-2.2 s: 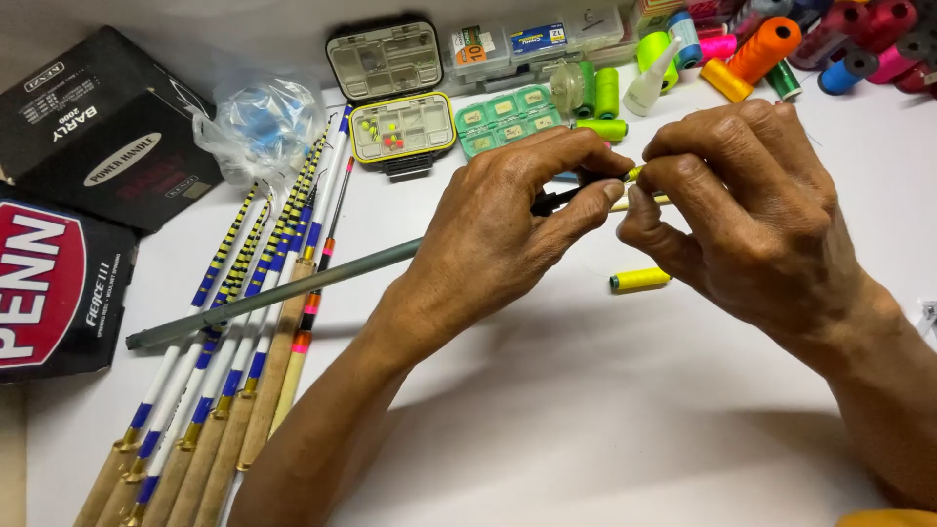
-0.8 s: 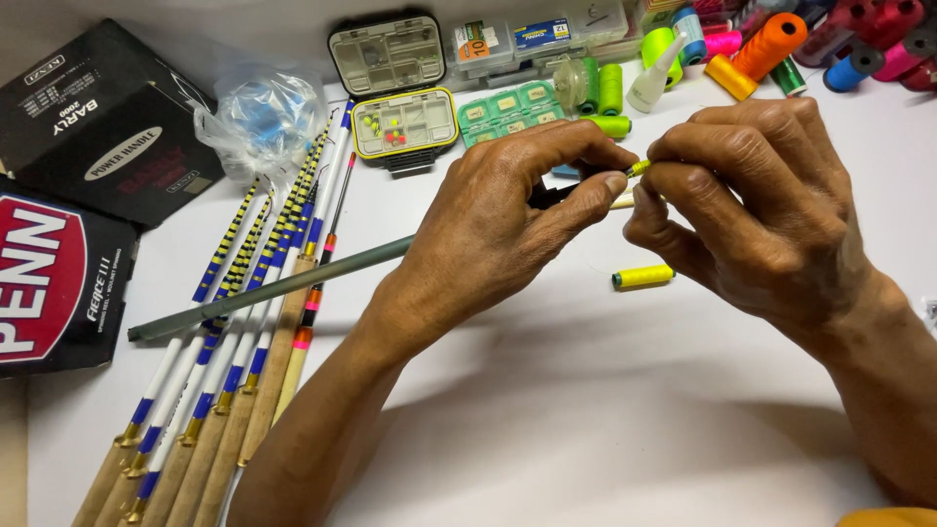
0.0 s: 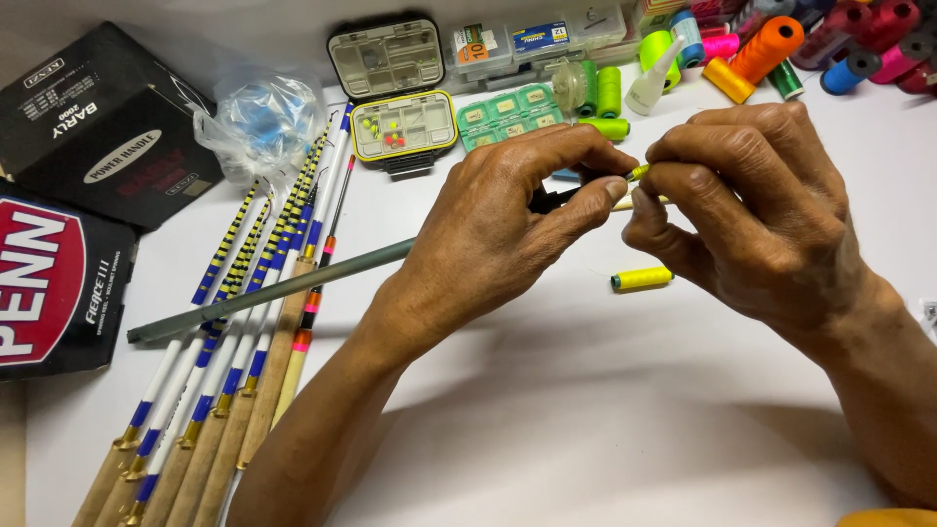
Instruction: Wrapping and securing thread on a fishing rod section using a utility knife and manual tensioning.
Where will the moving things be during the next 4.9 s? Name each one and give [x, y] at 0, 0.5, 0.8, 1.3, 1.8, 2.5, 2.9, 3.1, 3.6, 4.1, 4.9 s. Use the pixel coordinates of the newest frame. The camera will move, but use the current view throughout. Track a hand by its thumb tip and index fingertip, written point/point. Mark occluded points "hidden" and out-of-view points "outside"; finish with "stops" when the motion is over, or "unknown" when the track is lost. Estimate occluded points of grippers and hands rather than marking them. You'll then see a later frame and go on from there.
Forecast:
left hand: [617, 185]/[631, 179] [617, 187]/[631, 181] [615, 187]/[629, 181] [614, 186]/[630, 178] [613, 185]/[628, 174] [601, 176]/[621, 168] [599, 168]/[619, 157] [598, 167]/[618, 153] [604, 169]/[621, 157] [601, 157]/[621, 147] [610, 166]/[630, 160]
right hand: [643, 179]/[656, 179] [644, 174]/[661, 176] [653, 170]/[656, 186] [652, 170]/[658, 181] [658, 166]/[655, 184] [650, 169]/[649, 176] [651, 184]/[665, 177] [649, 201]/[663, 175] [637, 215]/[646, 193] [641, 184]/[652, 177] [641, 171]/[653, 174]

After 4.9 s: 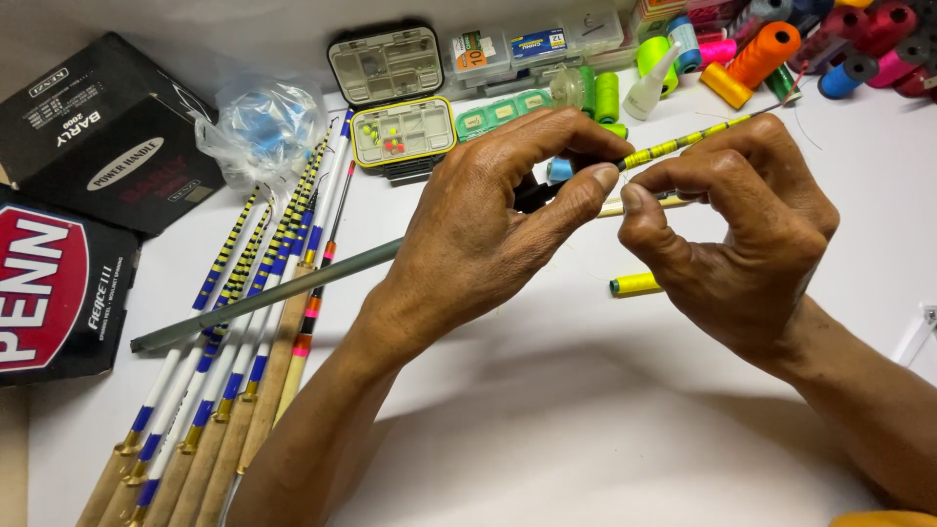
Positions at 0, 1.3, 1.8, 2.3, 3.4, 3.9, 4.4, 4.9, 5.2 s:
grey fishing rod section with yellow-wrapped tip: [385, 253] [338, 248] [313, 247] [345, 246] [370, 250] stops
yellow utility knife: [662, 203] [624, 206] [616, 206] [634, 258] [628, 267] [629, 266] [640, 227] [653, 228] [637, 176]
left hand: [605, 172]/[625, 166] [576, 141]/[590, 123] [557, 133]/[580, 115] [578, 145]/[595, 131] [594, 163]/[614, 148] [598, 168]/[622, 151] [599, 170]/[624, 153] [601, 171]/[629, 156] [600, 169]/[622, 151]
right hand: [638, 176]/[648, 179] [623, 223]/[626, 189] [618, 223]/[589, 200] [620, 214]/[606, 196] [609, 211]/[613, 219] [612, 208]/[611, 218] [619, 194]/[617, 178] [644, 197]/[617, 189] [638, 182]/[639, 172]

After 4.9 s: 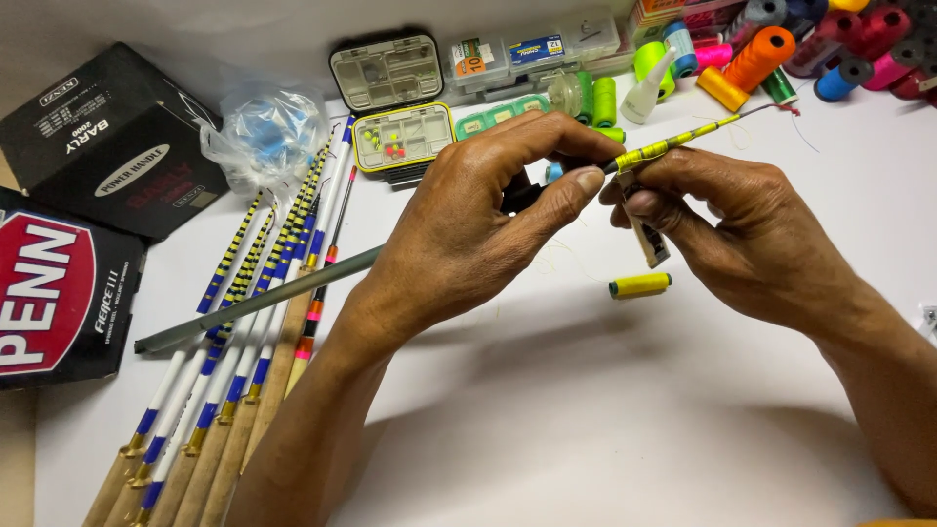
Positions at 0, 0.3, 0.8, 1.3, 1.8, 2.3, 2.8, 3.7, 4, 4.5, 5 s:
yellow utility knife: [646, 231] [628, 180] [675, 292] [578, 321] stops
right hand: [639, 201]/[612, 193] [633, 186]/[634, 176] [633, 224]/[610, 232] [551, 272]/[557, 267] [574, 231]/[580, 226] [612, 206]/[620, 210] [650, 173]/[661, 166] [644, 175]/[659, 167] [644, 176]/[657, 170] [640, 184]/[653, 179] [641, 192]/[649, 172]

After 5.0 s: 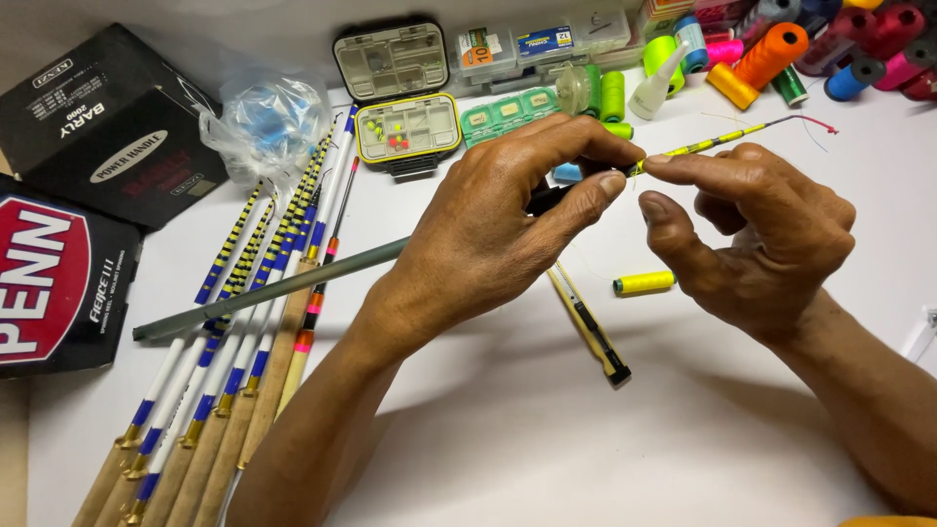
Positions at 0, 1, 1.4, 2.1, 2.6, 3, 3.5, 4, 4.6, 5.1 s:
right hand: [655, 189]/[663, 168] [663, 176]/[664, 190] [655, 174]/[651, 181] [661, 199]/[668, 189] [657, 180]/[661, 174] [668, 172]/[661, 173] [655, 191]/[674, 177] [662, 175]/[675, 179] [653, 179]/[673, 179] [646, 197]/[670, 181]

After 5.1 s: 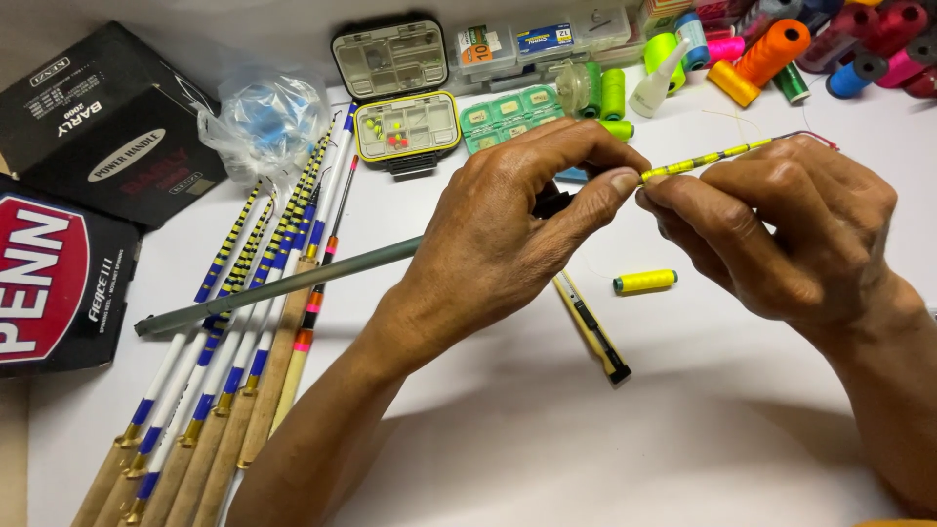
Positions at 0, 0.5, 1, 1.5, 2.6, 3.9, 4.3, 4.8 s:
grey fishing rod section with yellow-wrapped tip: [403, 250] [399, 249] [399, 247] [397, 253] [389, 263] [398, 246] [412, 258] [419, 283]
left hand: [627, 179]/[640, 175] [610, 183]/[645, 167] [626, 183]/[645, 163] [626, 192]/[658, 166] [619, 199]/[666, 162] [631, 175]/[635, 150] [640, 188]/[653, 136] [634, 199]/[652, 135]
right hand: [648, 196]/[672, 180] [680, 188]/[721, 133] [690, 168]/[678, 151] [703, 161]/[704, 150] [742, 136]/[755, 133] [682, 188]/[680, 181] [697, 159]/[680, 140] [682, 163]/[685, 144]

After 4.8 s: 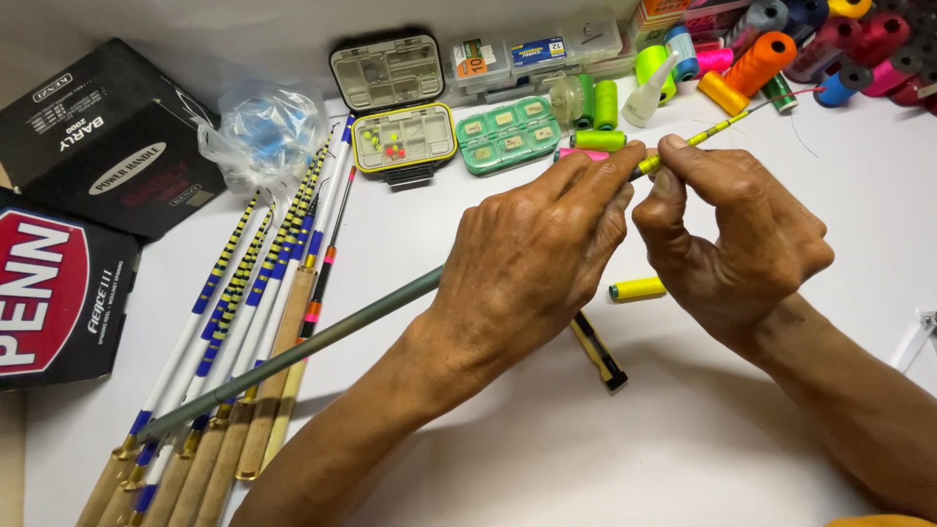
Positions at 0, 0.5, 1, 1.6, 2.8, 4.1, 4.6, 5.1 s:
left hand: [624, 205]/[640, 143] [624, 207]/[639, 143] [621, 205]/[636, 148] [622, 199]/[641, 144] [629, 196]/[642, 140] [642, 188]/[665, 139] [634, 190]/[669, 142] [620, 182]/[663, 144]
right hand: [669, 170]/[671, 151] [640, 179]/[667, 150] [655, 172]/[665, 153] [678, 162]/[672, 150] [685, 155]/[684, 147] [666, 180]/[701, 171] [672, 180]/[708, 170] [661, 180]/[692, 177]

